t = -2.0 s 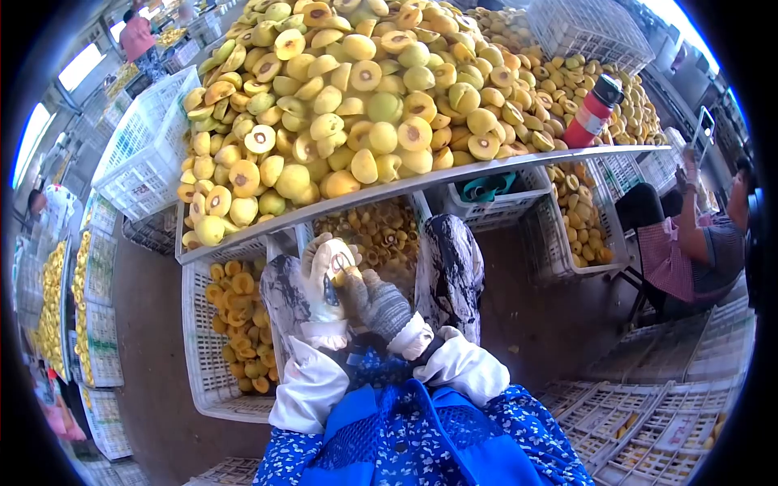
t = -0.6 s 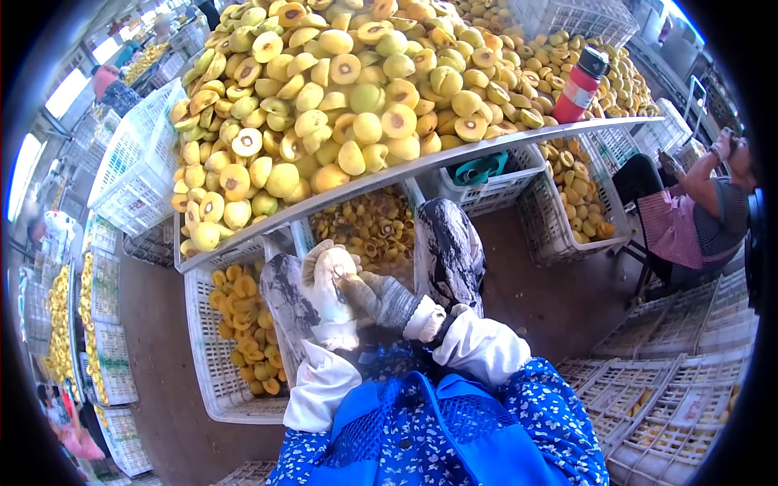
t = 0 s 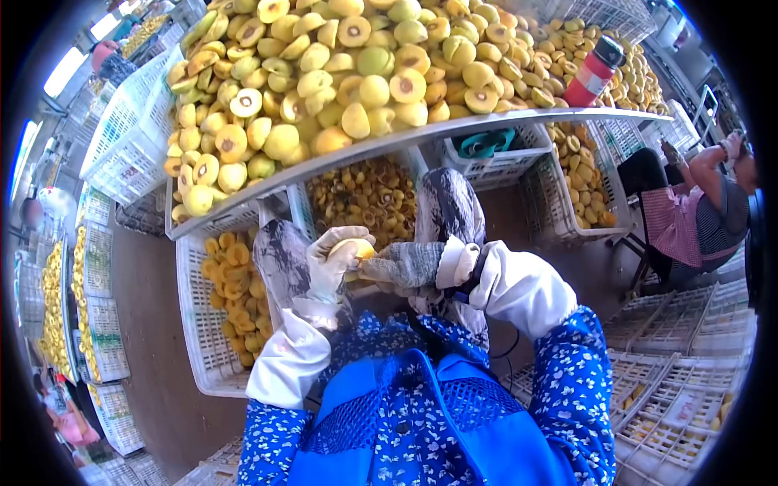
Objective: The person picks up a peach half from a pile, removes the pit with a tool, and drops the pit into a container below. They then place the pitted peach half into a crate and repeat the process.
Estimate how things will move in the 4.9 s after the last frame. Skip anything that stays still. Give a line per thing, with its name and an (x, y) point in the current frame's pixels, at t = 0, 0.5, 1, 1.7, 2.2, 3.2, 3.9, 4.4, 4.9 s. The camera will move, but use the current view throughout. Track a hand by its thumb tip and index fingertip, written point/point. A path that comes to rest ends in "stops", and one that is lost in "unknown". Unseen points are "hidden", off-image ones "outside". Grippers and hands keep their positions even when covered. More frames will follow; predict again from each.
pitting tool: (354, 275) (359, 247) (356, 244) (339, 176) (347, 239) (356, 266) (354, 245) (364, 232) (347, 238)
yellow peach half: (357, 250) (231, 250) hidden hidden hidden hidden hidden hidden hidden
yellow peach half: (331, 142) (331, 142) (321, 135) (327, 207) (339, 228) (335, 233) hidden hidden hidden
yellow peach half: (282, 142) (282, 142) (282, 142) (282, 142) (282, 142) (282, 142) (283, 140) (307, 175) (330, 226)
left hand: (350, 241)/(356, 230) (249, 231)/(226, 218) (340, 139)/(313, 122) (306, 201)/(329, 188) (309, 220)/(328, 211) (302, 212)/(328, 209) (282, 151)/(294, 126) (292, 163)/(296, 156) (289, 207)/(328, 203)
right hand: (361, 276)/(369, 288) (366, 238)/(363, 268) (359, 244)/(363, 268) (343, 202)/(343, 204) (352, 254)/(359, 244) (364, 252)/(354, 283) (356, 241)/(362, 266) (364, 235)/(365, 240) (350, 243)/(370, 241)

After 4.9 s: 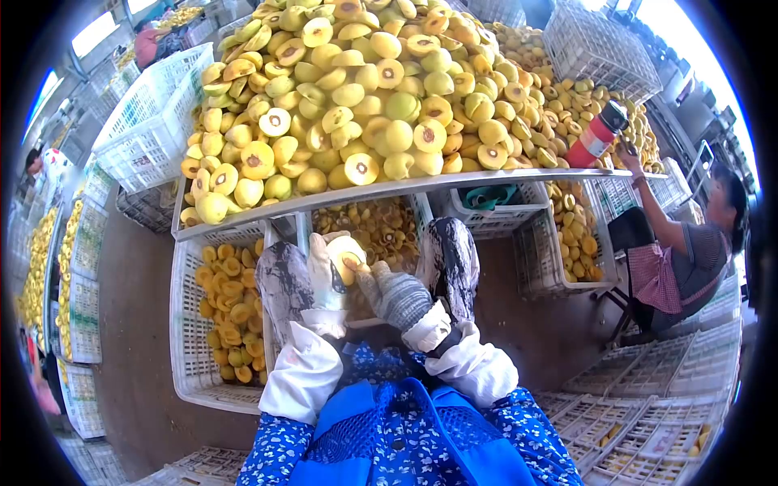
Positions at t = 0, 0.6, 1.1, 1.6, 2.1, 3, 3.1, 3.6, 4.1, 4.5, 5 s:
pitting tool: (359, 271) (358, 283) (359, 298) (362, 288) (353, 285) (366, 267) (366, 273) (380, 276) (360, 283) stops
yellow peach half: (345, 258) (348, 264) (354, 271) hidden hidden hidden hidden hidden hidden hidden hidden
yellow peach half: (275, 122) (275, 122) (275, 122) (275, 122) (282, 136) (350, 258) (354, 261) (365, 266) stops
left hand: (310, 234)/(345, 236) (337, 253)/(345, 246) (328, 250)/(352, 253) (251, 231)/(230, 213) (297, 156)/(294, 126) (329, 243)/(349, 234) (331, 245)/(351, 237) (343, 248)/(366, 243) (330, 251)/(351, 253) (333, 247)/(355, 253) (335, 244)/(358, 246)
right hand: (362, 277)/(378, 277) (360, 278)/(359, 303) (369, 289)/(357, 319) (370, 285)/(371, 309) (361, 289)/(353, 292) (369, 284)/(373, 272) (368, 292)/(368, 272) (375, 288)/(378, 277) (365, 310)/(360, 282) (364, 307)/(358, 284) (364, 296)/(357, 297)

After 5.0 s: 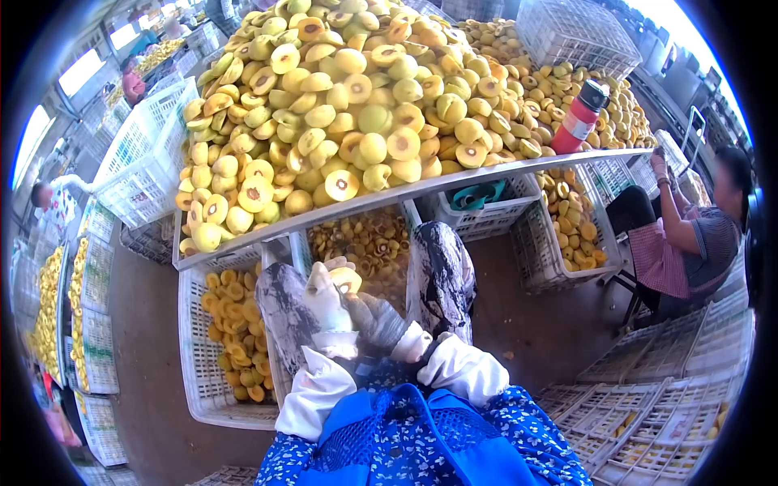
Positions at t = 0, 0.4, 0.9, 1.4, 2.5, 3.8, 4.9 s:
pitting tool: (348, 299) (353, 301) (353, 291) (337, 287) (333, 292) (332, 306) (304, 308)
yellow peach half: (255, 193) (255, 193) (255, 193) (255, 172) (325, 276) (333, 290) (306, 281)
left hand: (317, 261)/(341, 260) (328, 260)/(355, 270) (232, 273)/(226, 273) (268, 202)/(254, 178) (298, 266)/(310, 263) (304, 275)/(325, 270) (275, 268)/(300, 260)
right hand: (349, 307)/(345, 309) (359, 303)/(364, 329) (354, 284)/(347, 303) (341, 289)/(339, 303) (337, 300)/(336, 299) (340, 314)/(333, 328) (312, 305)/(320, 331)

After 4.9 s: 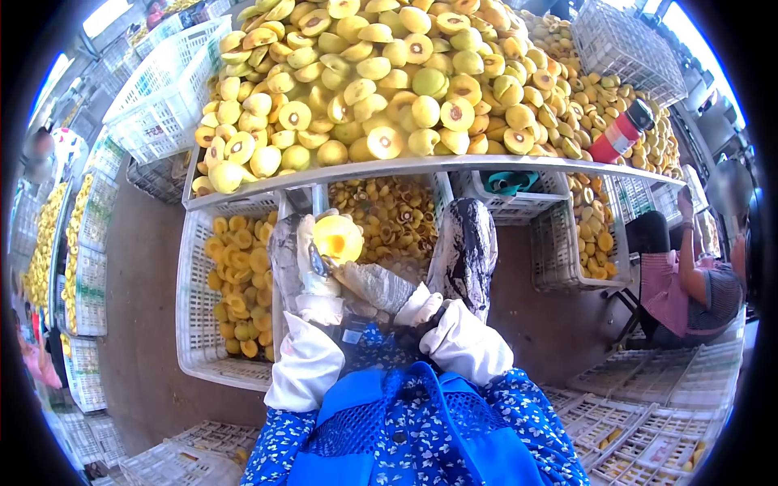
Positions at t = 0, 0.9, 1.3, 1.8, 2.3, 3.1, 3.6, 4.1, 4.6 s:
pitting tool: (333, 267) (387, 248) (329, 256) (361, 234) (354, 252) (368, 266) (360, 277) (375, 275) (360, 275)
yellow peach half: (338, 238) (272, 252) hidden hidden hidden hidden hidden hidden hidden
yellow peach half: (225, 176) (225, 176) (225, 176) (235, 198) (337, 242) (358, 257) (360, 257) (370, 259) (318, 232)
left hand: (305, 219)/(334, 214) (240, 249)/(250, 238) (192, 235)/(160, 228) (229, 192)/(225, 181) (317, 224)/(337, 217) (345, 232)/(363, 229) (357, 241)/(365, 240) (371, 250)/(377, 246) (293, 214)/(313, 208)
right hand: (344, 266)/(347, 296) (381, 261)/(383, 237) (329, 268)/(333, 256) (364, 251)/(362, 242) (359, 265)/(371, 259) (374, 265)/(367, 289) (377, 260)/(371, 295) (375, 277)/(376, 304) (368, 270)/(367, 282)

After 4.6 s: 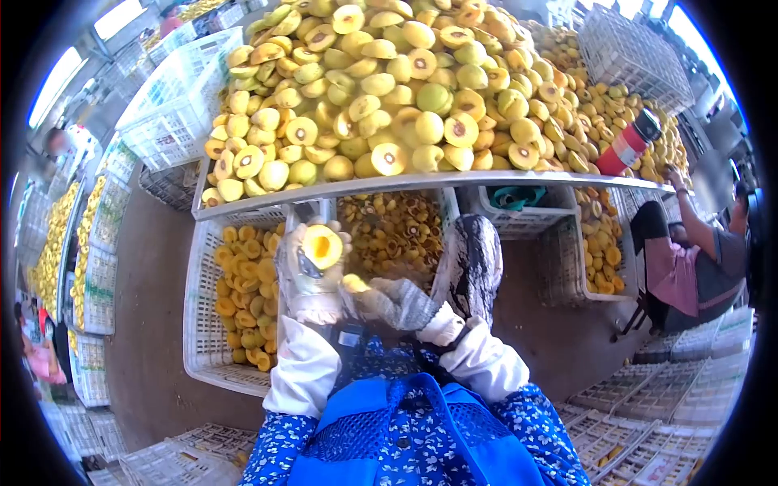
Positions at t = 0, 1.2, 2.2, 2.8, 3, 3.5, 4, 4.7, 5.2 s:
pitting tool: (360, 290) (375, 247) (378, 283) (374, 267) (379, 268) (378, 263) (361, 185) (368, 228) (373, 235)
yellow peach half: (274, 175) (338, 224) (380, 269) hidden hidden hidden hidden hidden hidden
yellow peach half: (338, 169) (338, 169) (338, 169) (338, 169) (341, 166) (336, 162) (341, 173) (356, 209) (369, 217)
left hand: (297, 229)/(316, 224) (318, 212)/(345, 213) (372, 246)/(386, 253) (291, 193)/(275, 174) (350, 170)/(332, 147) (349, 162)/(330, 146) (313, 149)/(345, 163) (340, 188)/(352, 188) (359, 187)/(375, 192)
right hand: (367, 286)/(367, 297) (383, 265)/(379, 260) (381, 285)/(372, 299) (383, 258)/(375, 286) (380, 259)/(377, 283) (378, 261)/(369, 277) (373, 206)/(374, 200) (361, 231)/(363, 233) (384, 240)/(369, 249)

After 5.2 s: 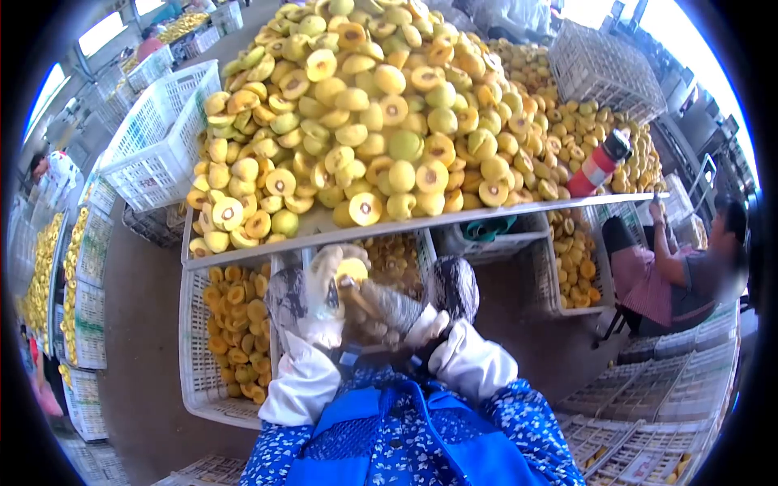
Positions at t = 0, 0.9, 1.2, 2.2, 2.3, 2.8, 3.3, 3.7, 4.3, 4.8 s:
pitting tool: (355, 293) (363, 268) (359, 277) (384, 275) (374, 268) (354, 268) (362, 276) (365, 286) (358, 288) (366, 304)
yellow peach half: hidden (231, 97) (247, 105) (308, 212) (308, 231) (341, 259) (356, 267) (349, 266) (348, 267) (369, 285)
left hand: (339, 250)/(354, 252) (226, 120)/(204, 88) (256, 117)/(240, 92) (313, 220)/(299, 193) (297, 231)/(300, 211) (329, 256)/(339, 236) (345, 254)/(344, 241) (353, 258)/(345, 242) (351, 259)/(348, 240) (373, 282)/(380, 261)
right hand: (365, 298)/(353, 304) (360, 277)/(357, 279) (356, 282)/(353, 287) (380, 284)/(375, 276) (374, 281)/(371, 276) (360, 278)/(365, 281) (364, 286)/(364, 294) (362, 303)/(361, 288) (359, 295)/(351, 294) (375, 306)/(366, 316)

